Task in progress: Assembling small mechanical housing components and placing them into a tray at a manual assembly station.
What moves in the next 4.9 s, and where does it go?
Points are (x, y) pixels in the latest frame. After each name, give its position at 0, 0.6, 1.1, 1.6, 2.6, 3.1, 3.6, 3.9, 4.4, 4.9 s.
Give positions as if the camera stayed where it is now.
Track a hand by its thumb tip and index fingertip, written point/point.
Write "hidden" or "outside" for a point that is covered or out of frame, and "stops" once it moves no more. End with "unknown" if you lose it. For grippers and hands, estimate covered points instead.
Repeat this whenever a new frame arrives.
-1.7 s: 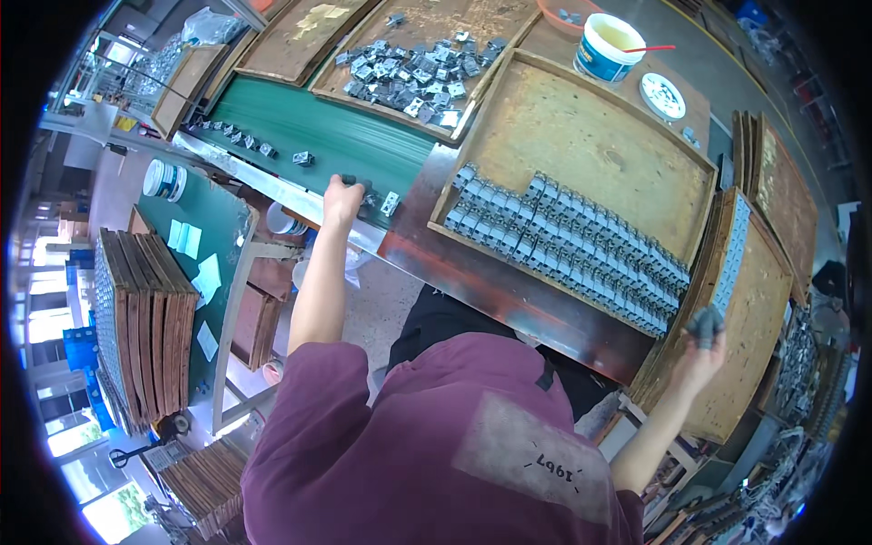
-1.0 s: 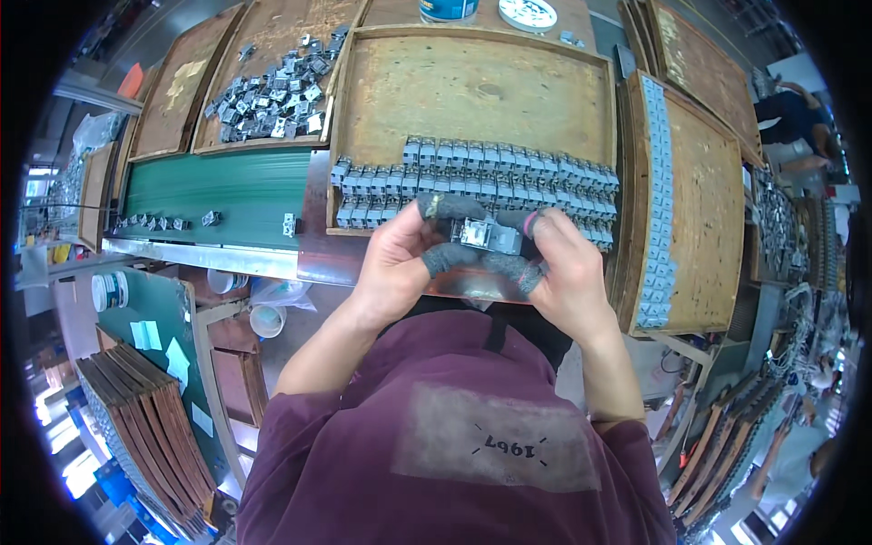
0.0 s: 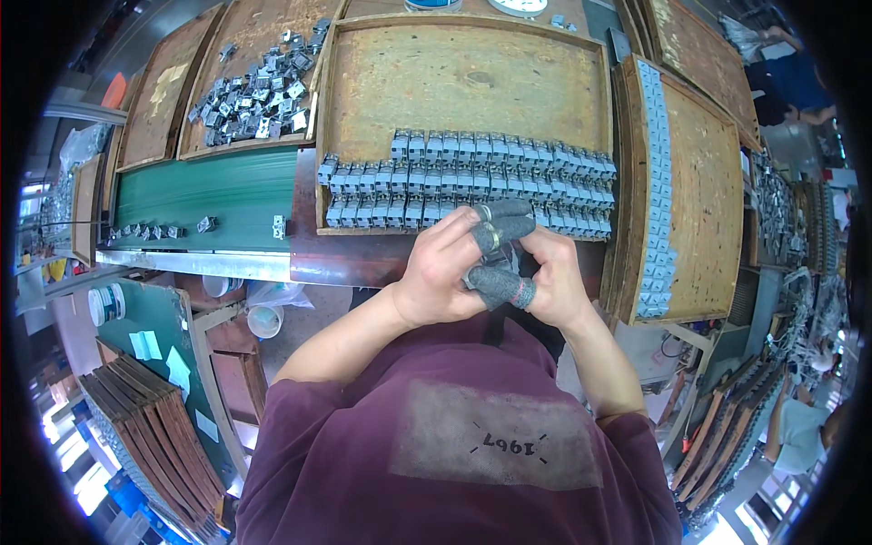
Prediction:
small metal mechanism: (497, 255) (511, 257) (376, 129) (384, 137) stops
small metal mechanism: (279, 228) (279, 228) (279, 228) (279, 228) (400, 211) (482, 246) (485, 236) (492, 263) (362, 131) (365, 135)
gray plastic housing: (504, 259) (516, 264) (378, 136) (381, 148) stops
gray plastic housing: hidden hidden (674, 258) (697, 258) (532, 221) (512, 253) (500, 245) (500, 268) (361, 140) (363, 145)
left hand: (508, 280)/(517, 220) (506, 287)/(525, 230) (363, 138)/(374, 121) (322, 133)/(314, 111) (408, 230)/(412, 182) (471, 266)/(494, 217) (485, 261)/(482, 191) (495, 288)/(503, 228) (347, 150)/(362, 127) (335, 155)/(357, 122)
right hand: (483, 278)/(500, 251) (497, 284)/(517, 265) (675, 247)/(673, 245) (697, 254)/(695, 248) (525, 226)/(528, 202) (519, 267)/(529, 237) (499, 261)/(514, 231) (475, 282)/(489, 242) (688, 252)/(687, 251) (670, 270)/(667, 264)

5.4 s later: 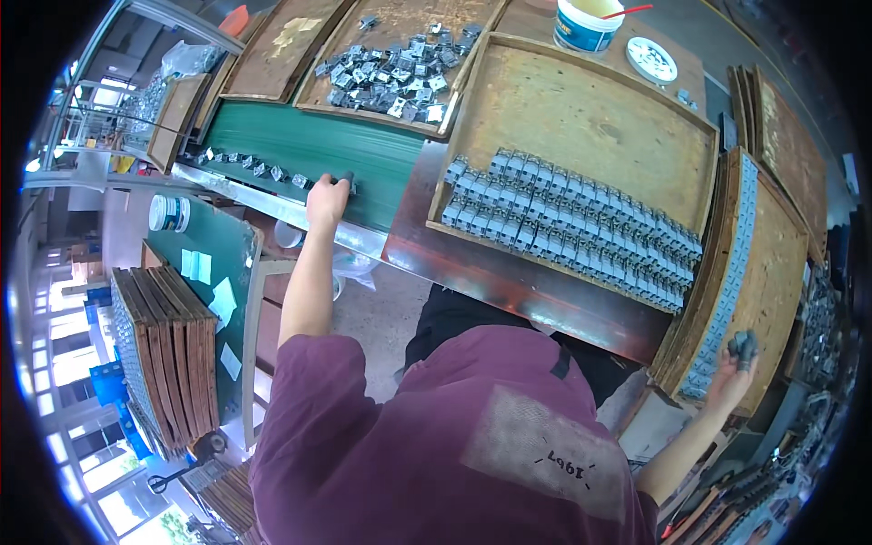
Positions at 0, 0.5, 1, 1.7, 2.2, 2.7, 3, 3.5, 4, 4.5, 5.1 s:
small metal mechanism: (338, 183) (522, 236) (601, 299) (592, 284) (588, 288) (470, 139) (478, 143) (490, 149) stops
small metal mechanism: hidden hidden hidden hidden hidden hidden hidden hidden (410, 116) (486, 157) (607, 284)
gray plastic housing: (741, 347) (646, 287) (618, 308) (606, 299) (595, 295) (472, 148) (477, 152) (485, 158) stops
gray plastic housing: hidden hidden hidden hidden hidden hidden (707, 384) (728, 374) (698, 320) (670, 290) (615, 295)
left hand: (344, 182)/(334, 184) (515, 249)/(520, 207) (581, 309)/(602, 275) (589, 315)/(607, 247) (577, 303)/(603, 260) (443, 143)/(472, 131) (466, 159)/(491, 148) (399, 116)/(409, 103) (392, 122)/(404, 114) (459, 160)/(461, 129) (578, 292)/(597, 259)
right hand: (747, 349)/(750, 335) (640, 289)/(650, 264) (600, 314)/(624, 297) (578, 303)/(606, 284) (574, 307)/(589, 284) (724, 372)/(726, 370) (709, 373)/(708, 371) (734, 369)/(736, 360) (697, 318)/(704, 303) (660, 297)/(672, 275) (610, 308)/(627, 287)

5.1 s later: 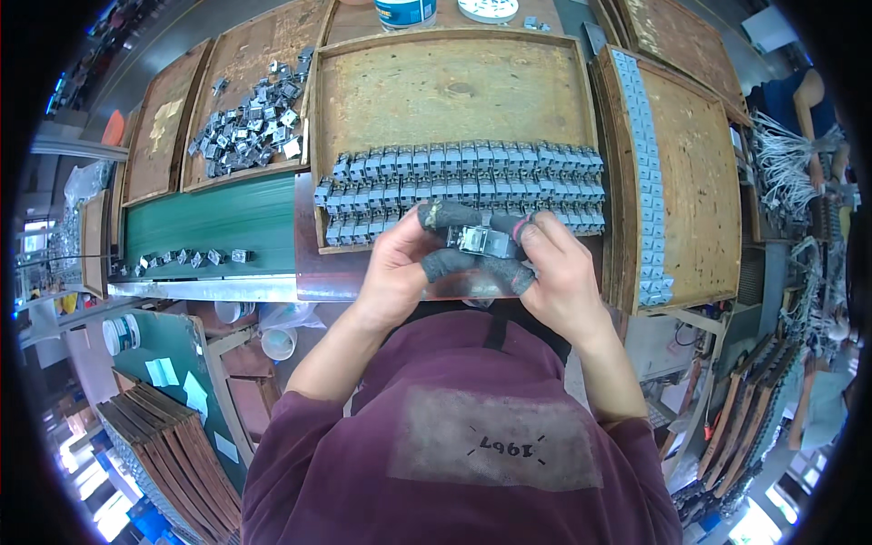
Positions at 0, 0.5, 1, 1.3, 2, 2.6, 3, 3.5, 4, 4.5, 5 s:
small metal mechanism: (471, 240) (488, 243) (427, 212) (320, 158) (313, 166) (332, 162) stops
small metal mechanism: (241, 255) (241, 255) (241, 255) (241, 255) (241, 255) (250, 254) (268, 232) (507, 243) (535, 241) (572, 261) (582, 115)
gray plastic housing: (499, 245) (496, 250) (371, 188) (321, 166) (314, 174) (329, 172) stops
gray plastic housing: hidden hidden hidden hidden (674, 284) (704, 279) (642, 239) (546, 255) (546, 247) (574, 268) (581, 125)
left hand: (462, 259)/(467, 218) (487, 255)/(480, 192) (441, 244)/(447, 196) (304, 165)/(321, 148) (305, 172)/(327, 156) (254, 246)/(247, 244) (279, 239)/(277, 219) (493, 260)/(496, 211) (509, 263)/(524, 199) (547, 283)/(575, 228) (569, 137)/(564, 117)
right hand: (508, 259)/(514, 231) (485, 258)/(509, 230) (496, 266)/(508, 229) (605, 244)/(608, 229) (676, 281)/(682, 276) (704, 275)/(705, 266) (647, 237)/(648, 219) (531, 270)/(558, 249) (538, 259)/(549, 239) (530, 282)/(551, 265) (661, 137)/(657, 144)

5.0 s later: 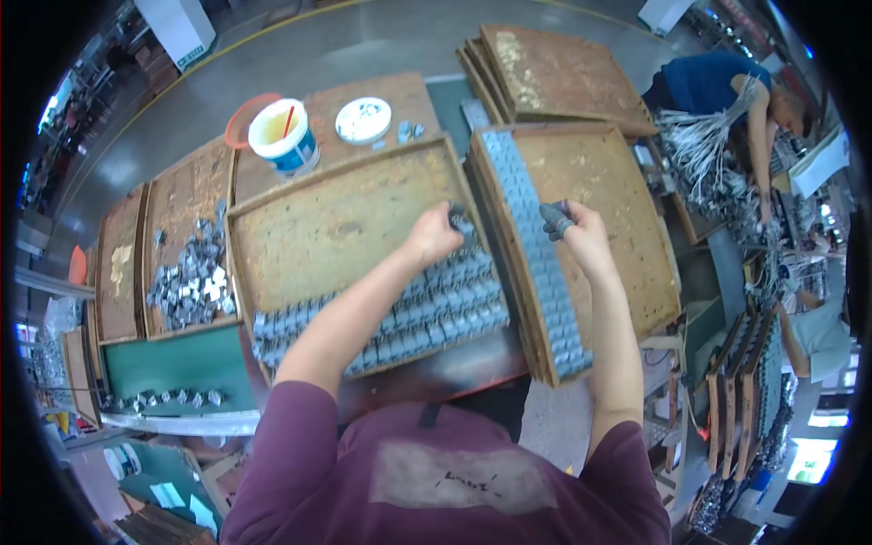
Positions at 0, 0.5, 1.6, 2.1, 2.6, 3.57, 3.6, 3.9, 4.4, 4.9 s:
small metal mechanism: (461, 221) (478, 235) hidden (473, 233) stops
small metal mechanism: hidden hidden (213, 261) (315, 332) (388, 353) (432, 240) (436, 235) (467, 231) (457, 239) (457, 239)
small metal mechanism: (214, 398) (214, 398) (214, 398) (214, 398) (214, 398) (214, 398) (214, 398) (214, 398) (214, 398) (253, 370)
gray plastic housing: (465, 228) (479, 242) hidden (476, 242) stops
gray plastic housing: hidden (530, 139) (473, 235) (391, 315) (413, 349) (440, 248) (444, 242) (469, 239) (459, 248) (459, 248)
gray plastic housing: hidden hidden hidden hidden hidden hidden hidden (525, 151) (534, 158) (471, 255)
left hand: (462, 236)/(456, 216) (478, 249)/(470, 224) (208, 268)/(208, 257) (333, 342)/(322, 308) (395, 364)/(398, 332) (438, 264)/(440, 225) (437, 250)/(440, 216) (464, 246)/(464, 231) (309, 322)/(301, 307) (247, 380)/(241, 364)
right hand: (546, 210)/(545, 216) (515, 134)/(519, 134) (478, 220)/(473, 207) (396, 327)/(395, 300) (428, 350)/(425, 329) (509, 214)/(511, 214) (526, 188)/(526, 191) (522, 149)/(526, 149) (527, 146)/(526, 134) (461, 250)/(457, 235)

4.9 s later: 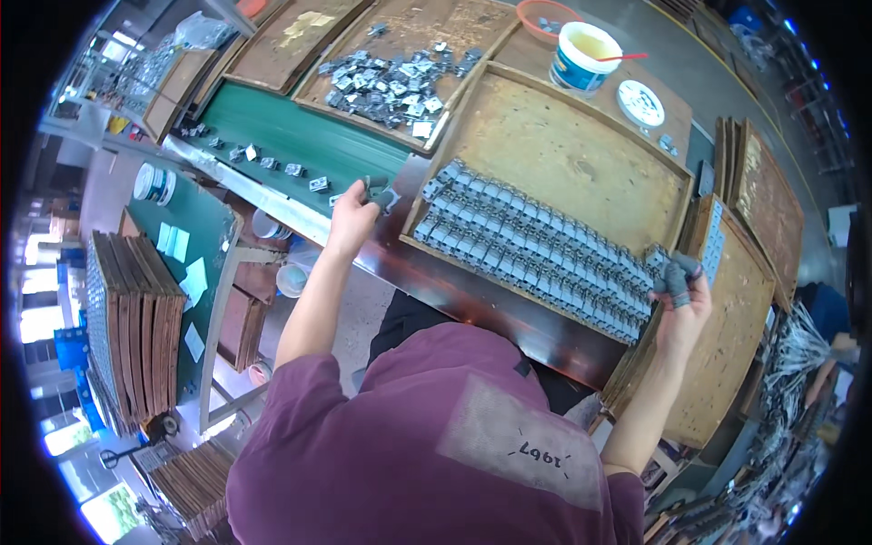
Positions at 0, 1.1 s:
small metal mechanism: (386, 199) (609, 292)
gray plastic housing: (673, 277) (606, 300)
left hand: (379, 202)/(384, 184) (577, 306)/(608, 271)
right hand: (673, 267)/(674, 255) (607, 308)/(622, 296)

